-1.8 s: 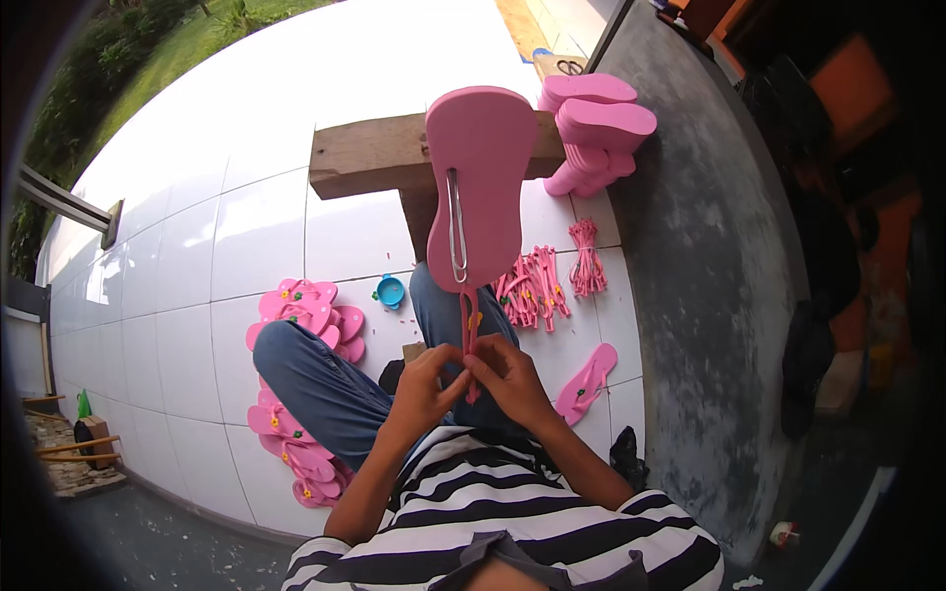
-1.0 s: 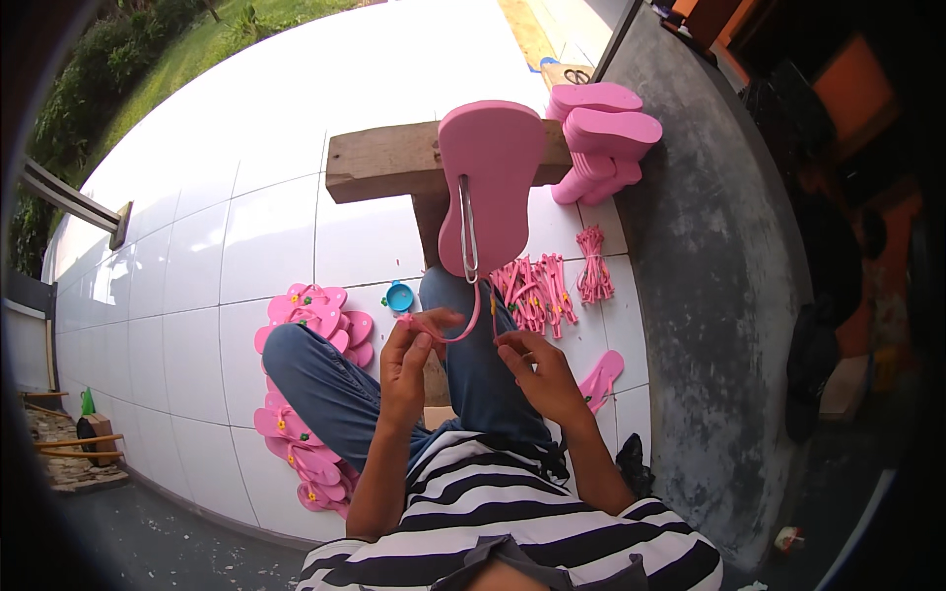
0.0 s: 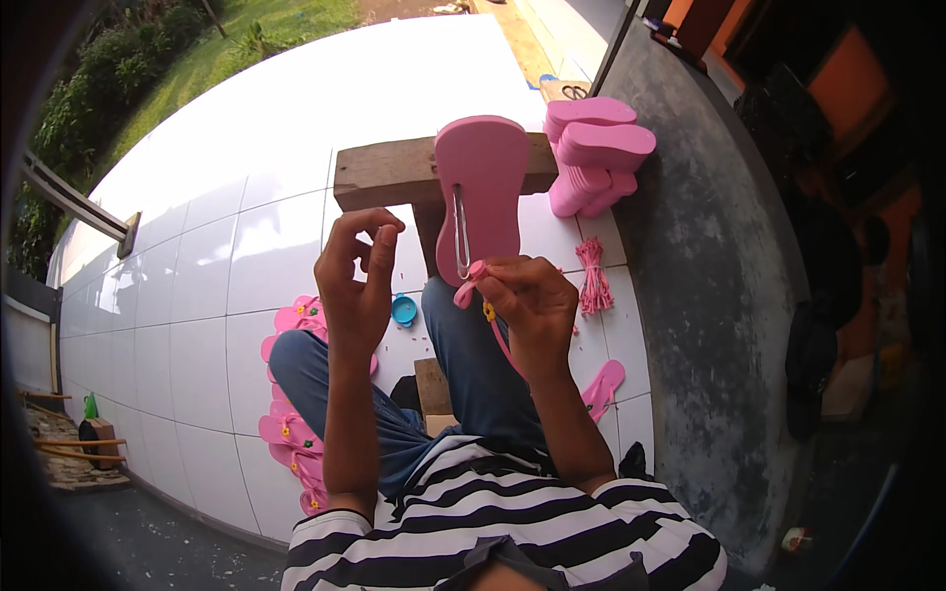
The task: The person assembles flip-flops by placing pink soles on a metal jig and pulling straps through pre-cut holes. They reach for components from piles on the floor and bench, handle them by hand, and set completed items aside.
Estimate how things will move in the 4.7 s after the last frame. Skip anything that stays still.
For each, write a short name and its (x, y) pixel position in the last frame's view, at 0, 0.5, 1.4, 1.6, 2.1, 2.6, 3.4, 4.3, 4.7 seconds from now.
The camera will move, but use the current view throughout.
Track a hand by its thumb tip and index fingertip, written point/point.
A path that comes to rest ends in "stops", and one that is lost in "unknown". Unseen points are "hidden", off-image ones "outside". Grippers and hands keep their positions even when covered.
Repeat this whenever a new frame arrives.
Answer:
pink flip-flop sole: (479, 198) (477, 200) (490, 242) (482, 274) (463, 382) (448, 343) (445, 303) (437, 201) (437, 201)
pink strap with yellow flower: (486, 309) (490, 300) (474, 340) (455, 389) (484, 441) (491, 474) hidden (427, 312) (456, 316)
left hand: (390, 227)/(390, 225) (460, 164)/(447, 145) (487, 208)/(502, 215) (482, 236)/(497, 243) (443, 348)/(447, 349) (419, 314)/(420, 295) (474, 315)/(424, 288) (458, 366)/(470, 356) (502, 337)/(504, 325)
right hand: (482, 286)/(487, 275) (469, 286)/(476, 272) (466, 238)/(460, 189) (455, 264)/(458, 217) (457, 383)/(493, 349) (451, 404)/(458, 396) (487, 296)/(498, 281) (438, 414)/(430, 408) (572, 306)/(545, 308)

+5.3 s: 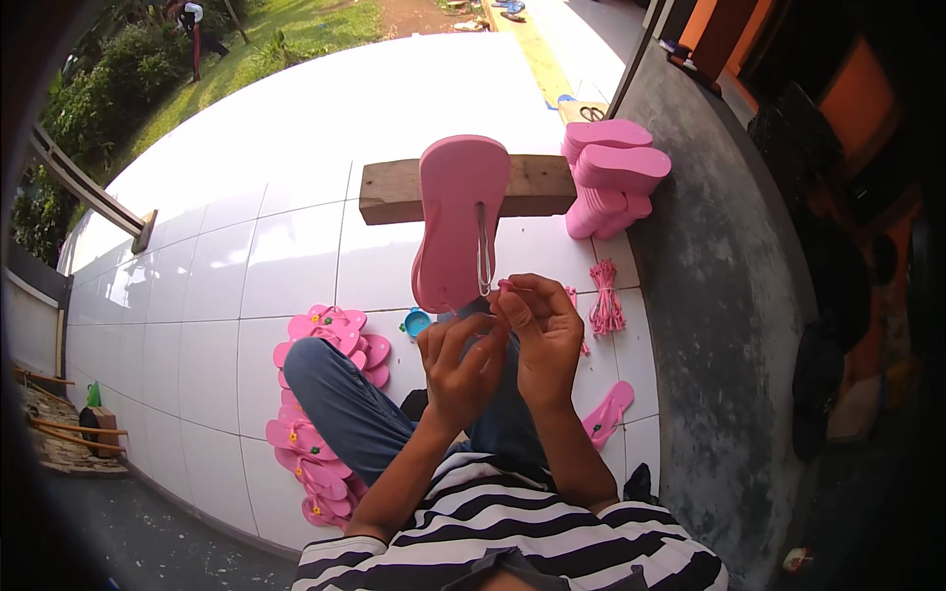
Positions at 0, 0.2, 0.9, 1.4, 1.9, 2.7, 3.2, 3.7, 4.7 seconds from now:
pink flip-flop sole: (458, 220) (458, 220) (463, 218) (471, 246) (488, 406) (420, 352) (478, 381) (518, 345) (543, 321)
pink strap with yellow flower: (476, 312) (476, 312) (472, 308) (481, 321) (467, 335) (453, 350) (498, 359) (531, 311) (567, 299)
pink flip-flop with green flower: (608, 414) (608, 414) (608, 414) (608, 414) (608, 414) (608, 414) (604, 413) (602, 374) (578, 318)
left hand: (497, 341)/(497, 333) (452, 304)/(444, 283) (468, 174)/(461, 173) (477, 242)/(466, 225) (504, 421)/(472, 398) (336, 336)/(348, 320) (441, 429)/(433, 406) (502, 405)/(484, 372) (527, 399)/(527, 352)
right hand: (505, 295)/(509, 284) (525, 276)/(517, 266) (508, 283)/(497, 280) (541, 231)/(515, 194) (547, 408)/(505, 387) (571, 369)/(579, 358) (573, 442)/(614, 445) (573, 411)/(603, 404) (532, 379)/(571, 345)

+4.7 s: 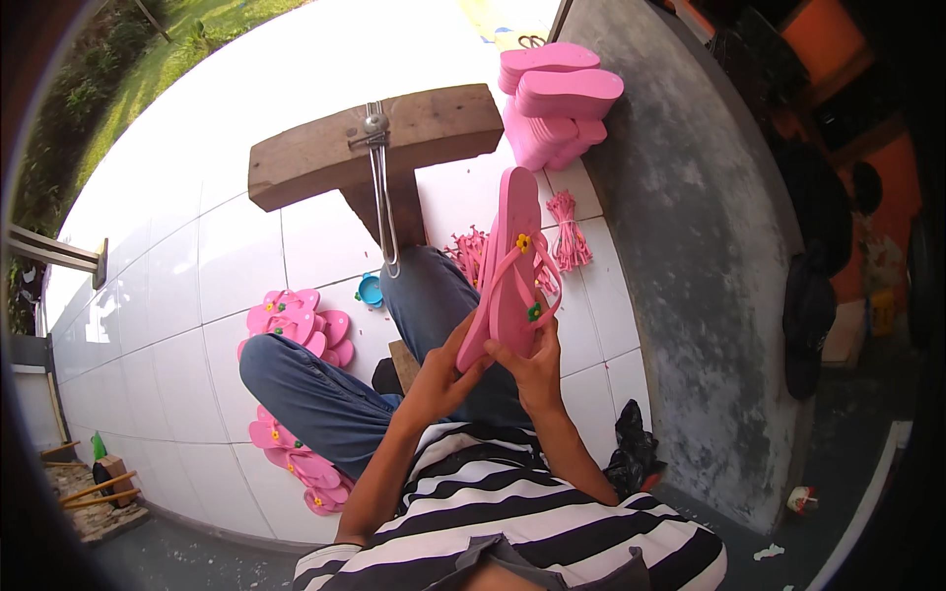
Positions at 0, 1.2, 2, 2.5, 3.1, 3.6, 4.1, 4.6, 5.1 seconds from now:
pink flip-flop sole: (495, 273) (238, 370) (278, 430) (278, 411) stops
pink flip-flop with green flower: (522, 281) (217, 374) (271, 409) stops
pink flip-flop sole: (548, 58) (548, 58) (548, 58) (543, 53) (538, 38) (517, 351) (447, 354) (359, 277) (341, 232)
left hand: (490, 363)/(482, 311) (228, 381)/(231, 371) (293, 418)/(287, 419) (310, 380)/(280, 367) (336, 376)/(325, 358) (479, 283)/(509, 264) (464, 372)/(447, 331) (438, 343)/(394, 319) (417, 279)/(360, 245)
right hand: (491, 341)/(531, 294) (473, 380)/(474, 354) (548, 239)/(559, 231) (516, 75)/(533, 53) (552, 38)/(556, 29) (504, 451)/(498, 452) (484, 363)/(495, 319) (437, 321)/(443, 287) (439, 284)/(456, 235)

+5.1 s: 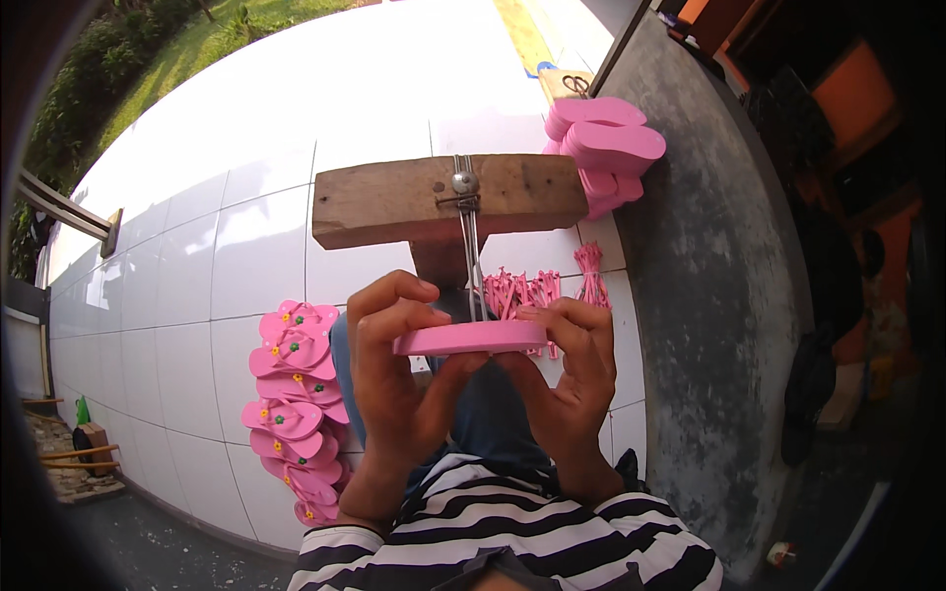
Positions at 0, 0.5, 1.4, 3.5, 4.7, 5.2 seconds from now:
pink flip-flop sole: (470, 338) (455, 247) (448, 238) (477, 166) stops
pink flip-flop sole: (613, 140) (613, 140) (622, 137) (480, 345) (470, 243) (480, 247)
left hand: (486, 350)/(436, 311) (453, 211)/(408, 147) (482, 213)/(431, 160) (450, 345)/(426, 321) (446, 239)/(432, 175) (458, 221)/(442, 158)
right hand: (499, 350)/(526, 310) (566, 223)/(568, 230) (591, 153)/(597, 116) (490, 348)/(518, 303) (547, 285)/(558, 288) (554, 338)/(561, 341)

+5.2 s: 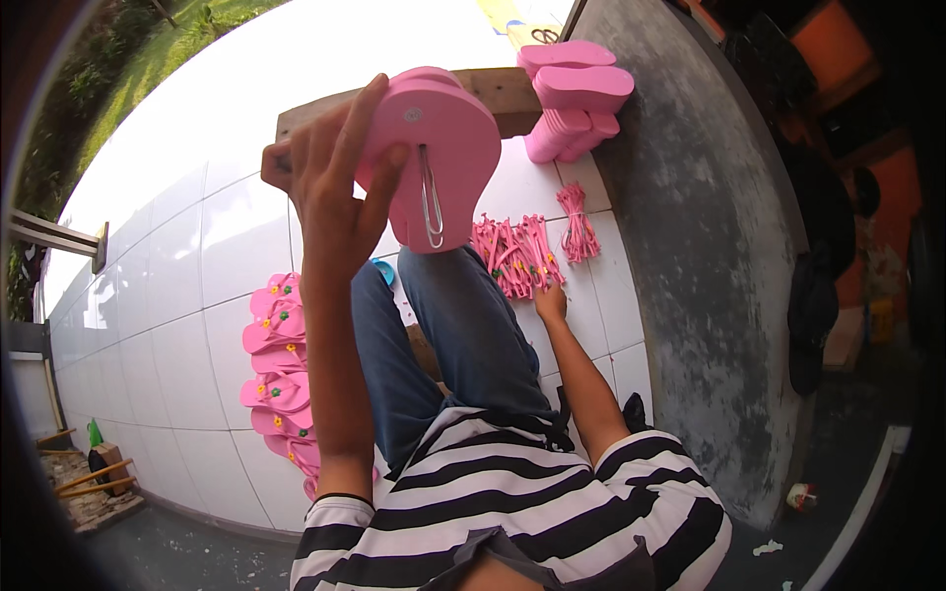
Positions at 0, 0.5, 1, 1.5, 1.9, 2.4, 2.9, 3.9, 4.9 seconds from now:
pink flip-flop sole: (432, 165) (419, 167) (420, 166) (417, 167) (412, 165) (417, 173) (417, 173) (417, 173) (409, 175)
pink strap with green flower: hidden (569, 252) (585, 253) (552, 278) (585, 276) (529, 339) (475, 440) (471, 307) (467, 258)
pink strap with yellow flower: hidden (566, 248) (577, 252) (547, 282) (563, 279) (516, 337) (469, 437) (446, 401) (446, 401)
left hand: (406, 143)/(382, 85) (392, 149)/(367, 91) (398, 146)/(369, 86) (394, 151)/(362, 91) (392, 151)/(360, 91) (539, 355)/(517, 300) (465, 453)/(441, 450) (450, 296)/(448, 258) (377, 138)/(367, 109)
right hand: (540, 283)/(547, 285) (567, 260)/(566, 260) (563, 249)/(560, 252) (551, 274)/(556, 273) (595, 262)/(597, 260) (529, 337)/(508, 338) (493, 446)/(503, 440) (464, 304)/(461, 277) (445, 252)/(446, 237)

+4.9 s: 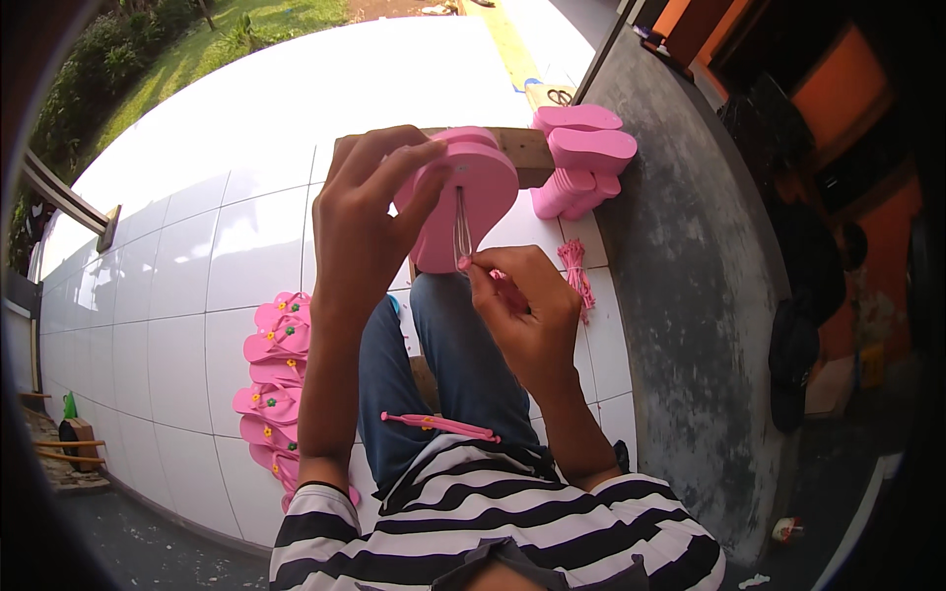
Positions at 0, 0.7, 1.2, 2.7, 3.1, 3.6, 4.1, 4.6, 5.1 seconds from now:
pink flip-flop sole: (460, 204) (471, 222) (474, 264) (522, 303) (498, 296) (497, 256) (479, 174) (480, 184) (480, 184)
pink strap with green flower: (495, 281) (468, 291) (501, 356) (447, 383) hidden hidden hidden (512, 349) (473, 270)
left hand: (437, 170)/(434, 144) (456, 223)/(452, 196) (450, 254)/(446, 230) (421, 333)/(392, 306) (463, 317)/(454, 300) (467, 276)/(444, 251) (443, 184)/(429, 184) (414, 286)/(412, 281) (421, 321)/(422, 317)
right hand: (477, 275)/(480, 261) (461, 259)/(493, 188) (458, 259)/(476, 235) (566, 309)/(548, 281) (480, 317)/(496, 284) (478, 287)/(509, 231) (479, 195)/(542, 163) (468, 229)/(475, 202) (485, 241)/(468, 222)

